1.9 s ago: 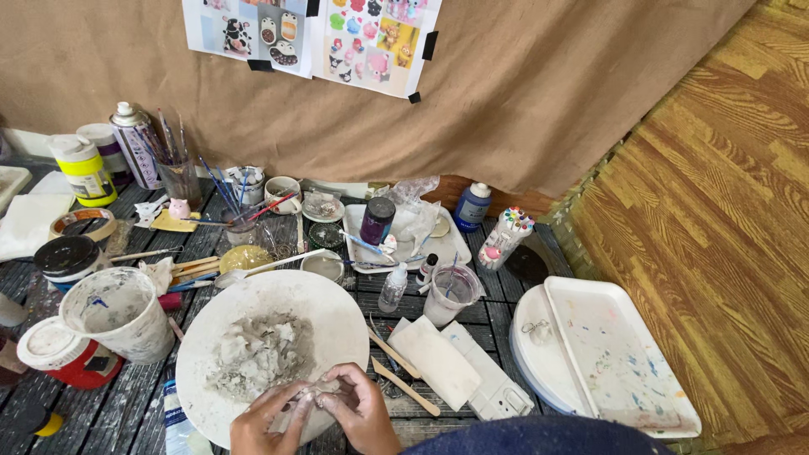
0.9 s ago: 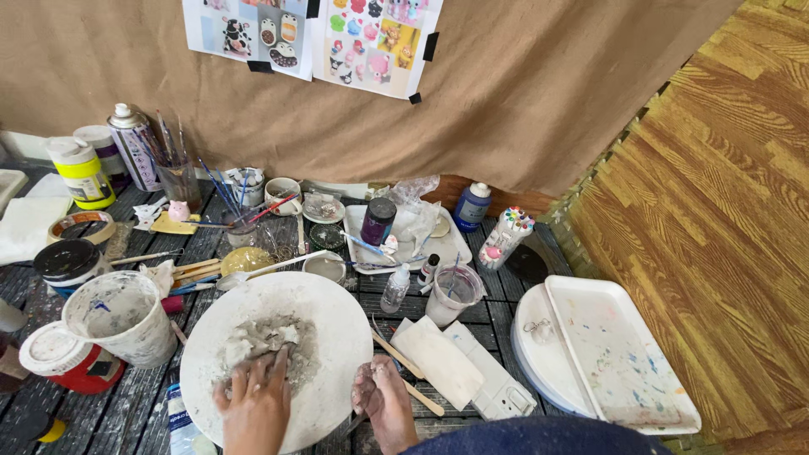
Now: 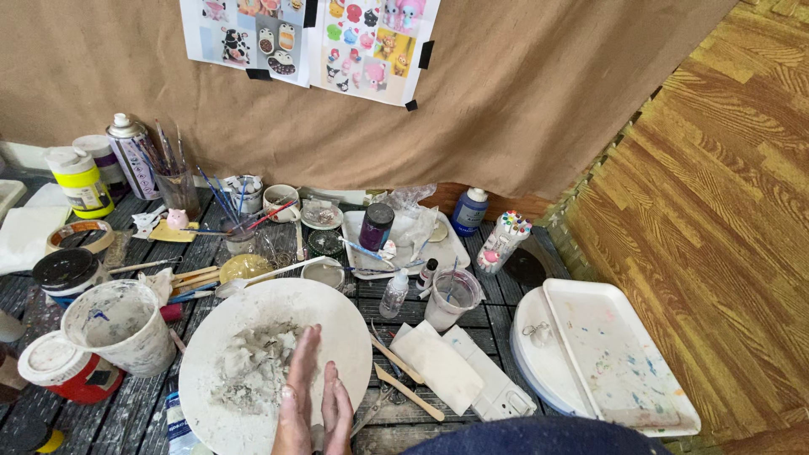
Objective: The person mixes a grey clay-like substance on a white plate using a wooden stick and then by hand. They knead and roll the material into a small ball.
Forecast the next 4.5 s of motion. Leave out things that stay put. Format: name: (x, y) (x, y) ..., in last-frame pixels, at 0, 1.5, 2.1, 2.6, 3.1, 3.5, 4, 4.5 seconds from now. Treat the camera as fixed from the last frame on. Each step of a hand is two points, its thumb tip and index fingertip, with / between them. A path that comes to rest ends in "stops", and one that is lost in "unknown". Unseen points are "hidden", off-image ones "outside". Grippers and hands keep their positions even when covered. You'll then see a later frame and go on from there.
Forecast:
small grey clay ball: hidden hidden hidden hidden (317, 390) (331, 386) (341, 385) hidden
left hand: (290, 382)/(308, 336) (252, 397)/(332, 337) (245, 396)/(313, 343) (271, 387)/(325, 337) (330, 394)/(303, 355) (342, 410)/(320, 366) (331, 417)/(306, 354) (270, 388)/(331, 358)
right hand: (293, 421)/(314, 368) (270, 413)/(322, 340) (256, 413)/(306, 333) (261, 387)/(323, 330) (360, 348)/(352, 333) (334, 399)/(335, 366) (333, 399)/(343, 368) (282, 406)/(289, 361)

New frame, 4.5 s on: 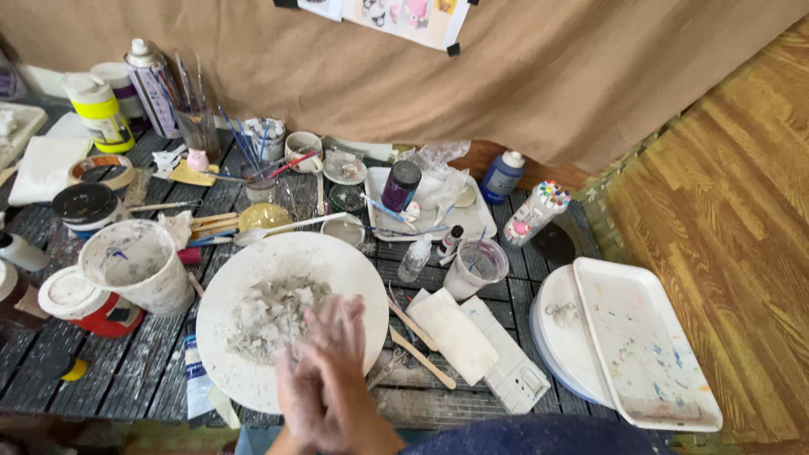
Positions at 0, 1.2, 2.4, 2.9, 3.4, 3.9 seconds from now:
small grey clay ball: hidden hidden (385, 352) (316, 365) (216, 359) (238, 355)
left hand: (283, 347)/(345, 321) (352, 353)/(378, 344) (291, 323)/(285, 291) (311, 366)/(323, 340) (239, 362)/(183, 338) (265, 358)/(219, 331)
right hand: (296, 368)/(304, 323) (384, 348)/(376, 297) (379, 351)/(369, 346) (319, 362)/(328, 321) (248, 302)/(266, 297) (250, 324)/(257, 298)

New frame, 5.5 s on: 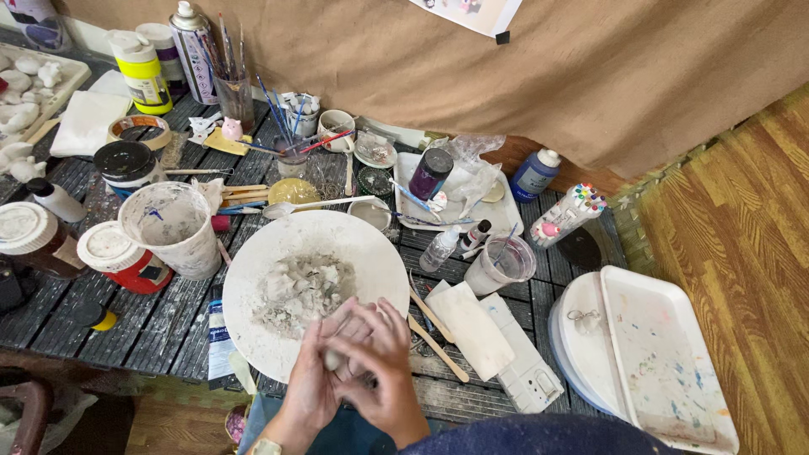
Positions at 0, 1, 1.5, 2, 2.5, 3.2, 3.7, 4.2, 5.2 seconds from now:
small grey clay ball: (335, 359) hidden hidden hidden (362, 333) (374, 332) (384, 321) (375, 321) (372, 341)
left hand: (310, 324)/(351, 307) (349, 340)/(370, 306) (259, 323)/(333, 276) (307, 324)/(348, 277) (360, 346)/(367, 299) (357, 356)/(353, 310) (270, 270)/(286, 253) (319, 299)/(319, 273) (372, 358)/(373, 330)
right hand: (341, 377)/(351, 339) (380, 404)/(379, 323) (337, 399)/(344, 309) (325, 333)/(346, 289) (393, 298)/(382, 286) (379, 344)/(376, 321) (375, 332)/(382, 313) (369, 332)/(374, 304) (367, 348)/(369, 328)

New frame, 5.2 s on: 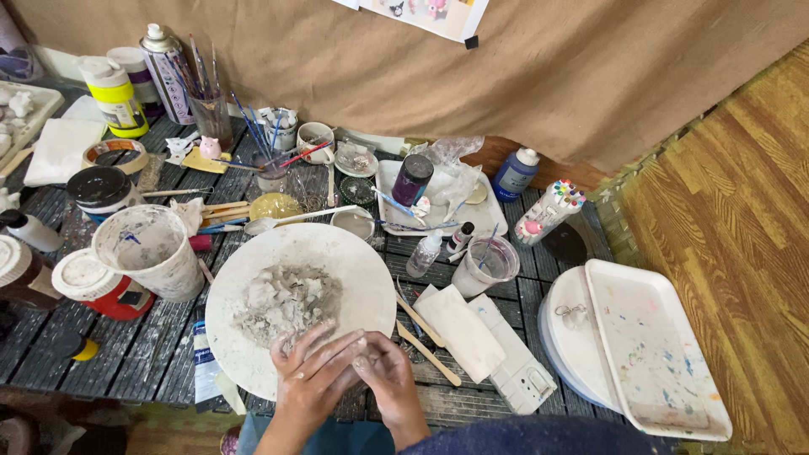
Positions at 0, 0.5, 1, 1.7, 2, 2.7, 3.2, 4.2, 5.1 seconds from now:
small grey clay ball: (359, 353) (352, 351) (354, 348) (352, 357) (346, 355) (352, 354) (343, 350) (336, 344) (335, 353)
left hand: (360, 369)/(358, 341) (359, 369)/(339, 331) (358, 369)/(328, 332) (355, 366)/(335, 335) (353, 364)/(322, 335) (357, 367)/(312, 331) (346, 361)/(314, 329) (338, 359)/(329, 332) (338, 366)/(319, 331)
right hand: (355, 360)/(356, 339) (366, 351)/(359, 334) (358, 357)/(358, 338) (350, 360)/(353, 340) (346, 360)/(349, 339) (380, 340)/(358, 332) (361, 346)/(353, 327) (342, 348)/(341, 334) (348, 355)/(343, 336)

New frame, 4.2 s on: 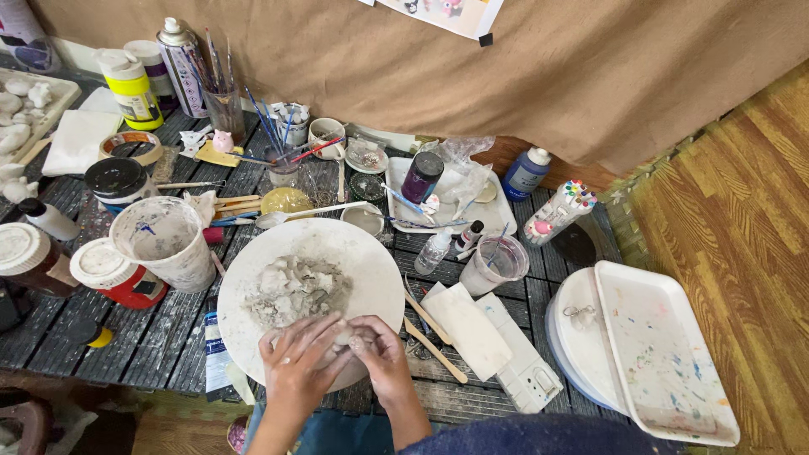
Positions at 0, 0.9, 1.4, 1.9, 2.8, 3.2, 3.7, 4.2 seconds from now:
left hand: (346, 351)/(338, 325) (347, 358)/(329, 323) (348, 362)/(331, 324) (353, 362)/(342, 330) (349, 357)/(326, 326) (355, 364)/(345, 334) stops
right hand: (351, 341)/(349, 327) (357, 348)/(352, 330) (347, 357)/(344, 335) (346, 357)/(348, 332) (351, 355)/(346, 323) (360, 353)/(356, 333) (347, 361)/(352, 334) (363, 347)/(355, 338)

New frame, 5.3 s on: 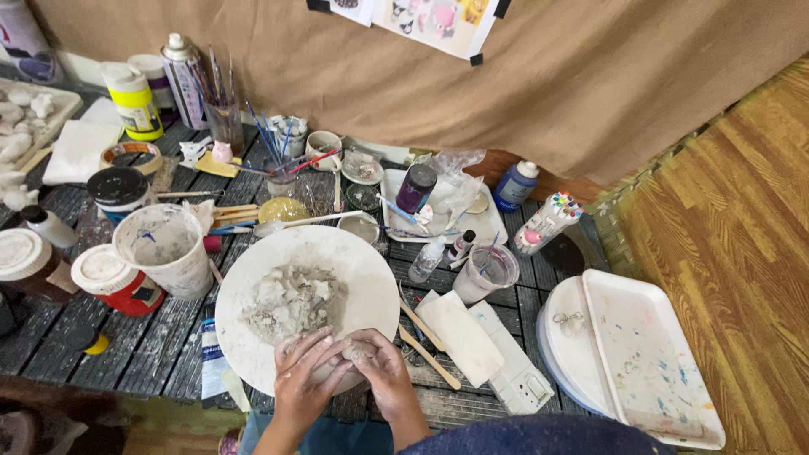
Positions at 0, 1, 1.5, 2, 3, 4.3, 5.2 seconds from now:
small grey clay ball: (346, 350) (342, 354) (337, 351) (276, 344) (262, 333) (268, 337) (339, 333)
left hand: (349, 365)/(329, 338) (345, 364)/(315, 335) (338, 366)/(330, 335) (289, 350)/(270, 330) (274, 341)/(249, 324) (279, 345)/(257, 327) (339, 351)/(330, 323)
right hand: (355, 351)/(349, 338) (342, 355)/(338, 344) (337, 360)/(338, 339) (333, 330)/(335, 311) (278, 298)/(278, 281) (301, 301)/(294, 281) (360, 315)/(343, 297)

